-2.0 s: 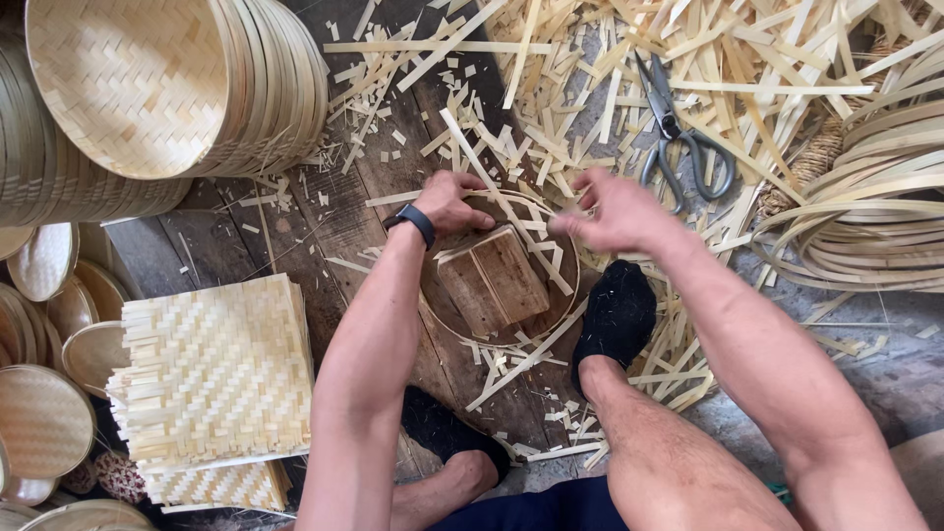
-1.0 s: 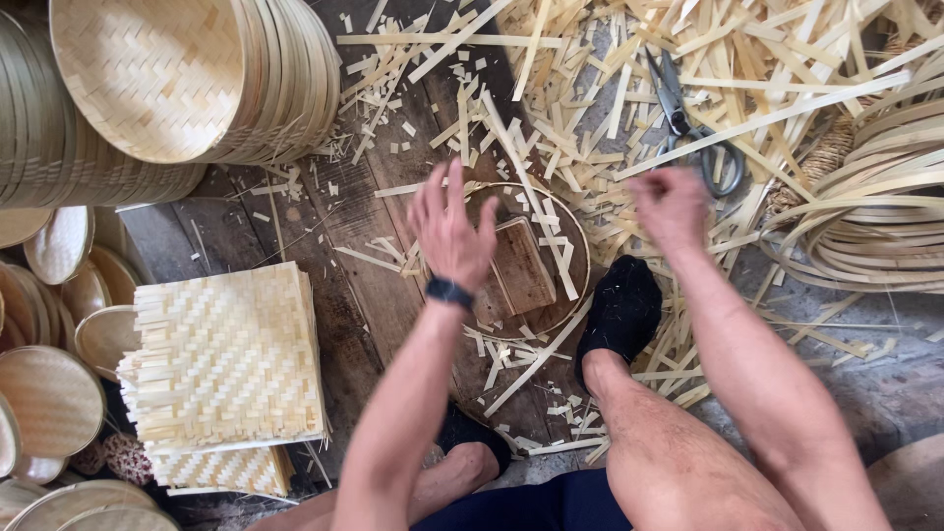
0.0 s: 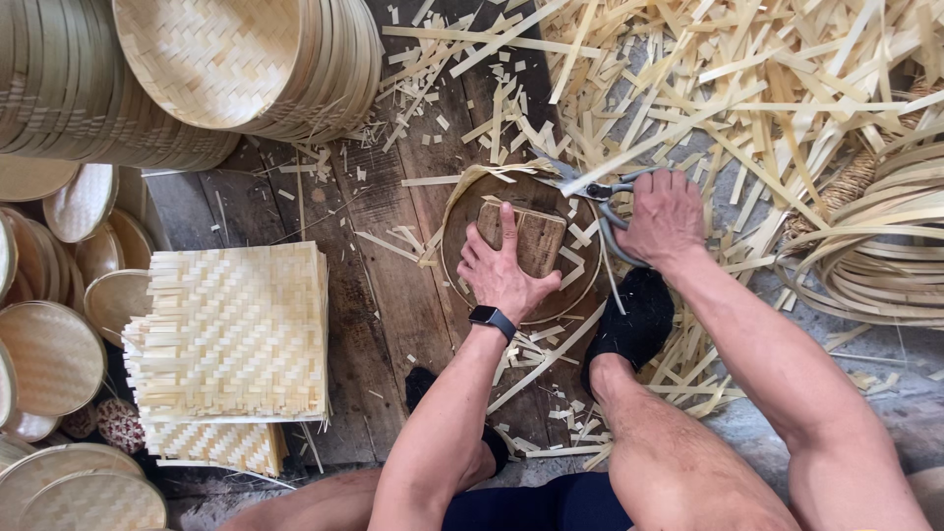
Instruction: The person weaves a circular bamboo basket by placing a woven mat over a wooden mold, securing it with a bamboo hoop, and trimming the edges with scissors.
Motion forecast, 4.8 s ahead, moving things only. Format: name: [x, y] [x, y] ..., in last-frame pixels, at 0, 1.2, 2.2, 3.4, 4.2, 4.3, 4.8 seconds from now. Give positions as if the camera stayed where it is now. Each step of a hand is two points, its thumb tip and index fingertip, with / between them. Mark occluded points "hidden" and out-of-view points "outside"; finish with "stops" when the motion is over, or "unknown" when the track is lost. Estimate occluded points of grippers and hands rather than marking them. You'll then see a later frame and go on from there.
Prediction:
metal scissors: [602, 193] [620, 201] [628, 206] [612, 200] [727, 155] stops
round wooden mold with block handle: [521, 245] [526, 252] [520, 243] [525, 257] [528, 270] stops
round woven bamboo basket: [521, 245] [526, 252] [520, 243] [525, 257] [528, 268] stops
left hand: [556, 278]/[504, 199] [538, 310]/[542, 217] [562, 250]/[506, 199] [555, 308]/[563, 237] [542, 191]/[533, 185] [542, 192]/[532, 187] [460, 240]/[453, 237]
right hand: [610, 217]/[652, 196] [633, 223]/[673, 207] [638, 234]/[681, 206] [640, 211]/[660, 207] [592, 243]/[600, 246] [594, 242]/[601, 242] [598, 261]/[607, 255]

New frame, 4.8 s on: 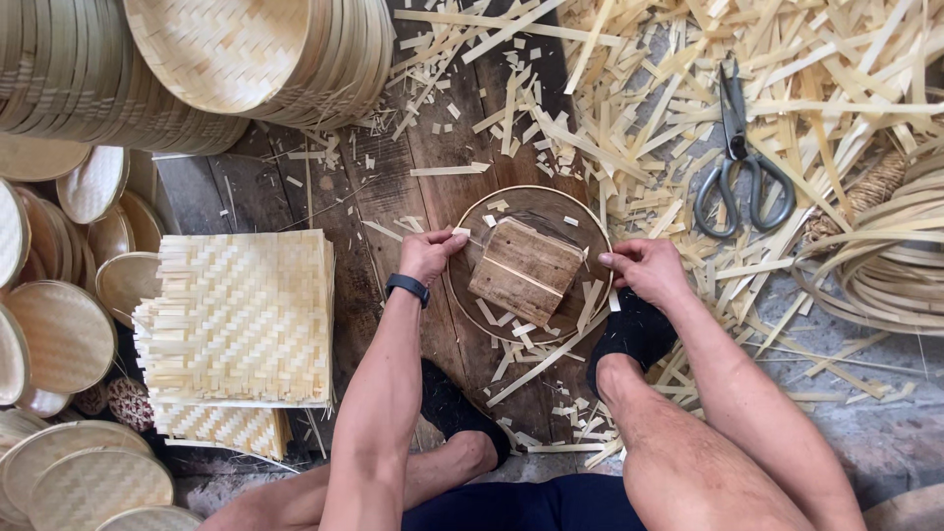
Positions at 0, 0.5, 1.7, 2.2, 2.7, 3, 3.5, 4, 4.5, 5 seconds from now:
round wooden mold with block handle: [528, 268] [538, 231] [541, 228] [531, 227] [541, 197] [598, 242] [574, 227] [620, 240] [573, 267] [547, 222]
round woven bamboo basket: [529, 265] [540, 232] [543, 227] [532, 227] [505, 173] [479, 213] [457, 213] [530, 214] [553, 153] outside
left hand: [463, 235]/[456, 231] [478, 272]/[488, 277] [465, 243]/[460, 238] [456, 245]/[455, 240] [469, 235]/[463, 206] [400, 223]/[416, 204] [345, 187]/[366, 189] [483, 168]/[459, 151] [496, 256]/[518, 234] [244, 82]/[253, 58]
right hand: [604, 259]/[613, 253] [597, 269]/[598, 272] [602, 271]/[600, 271] [556, 270]/[614, 178] [516, 266]/[607, 168] [630, 264]/[607, 223] [633, 241]/[587, 235] [660, 262]/[651, 253] [652, 258]/[648, 253] [639, 255]/[638, 252]

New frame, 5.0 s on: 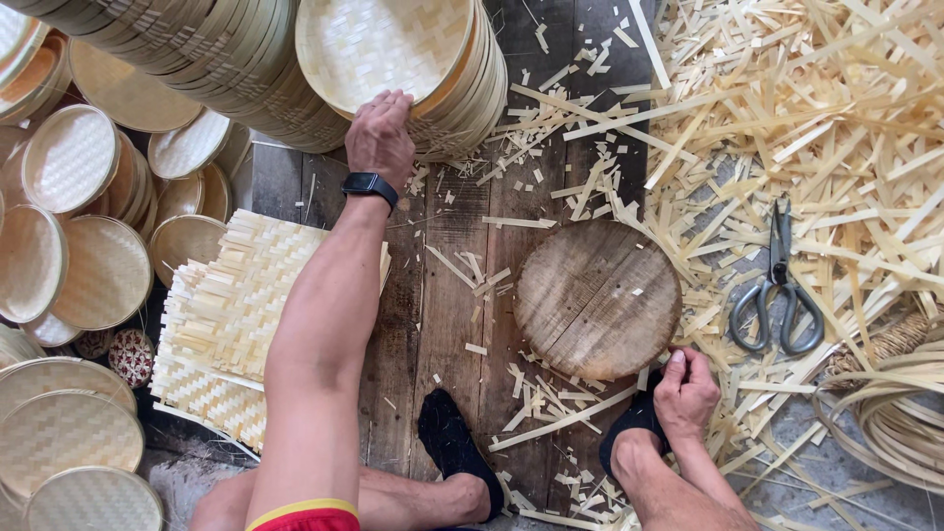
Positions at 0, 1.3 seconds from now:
left hand: [394, 109]/[409, 94] [325, 302]/[324, 307]
right hand: [678, 352]/[676, 349] [647, 344]/[651, 356]

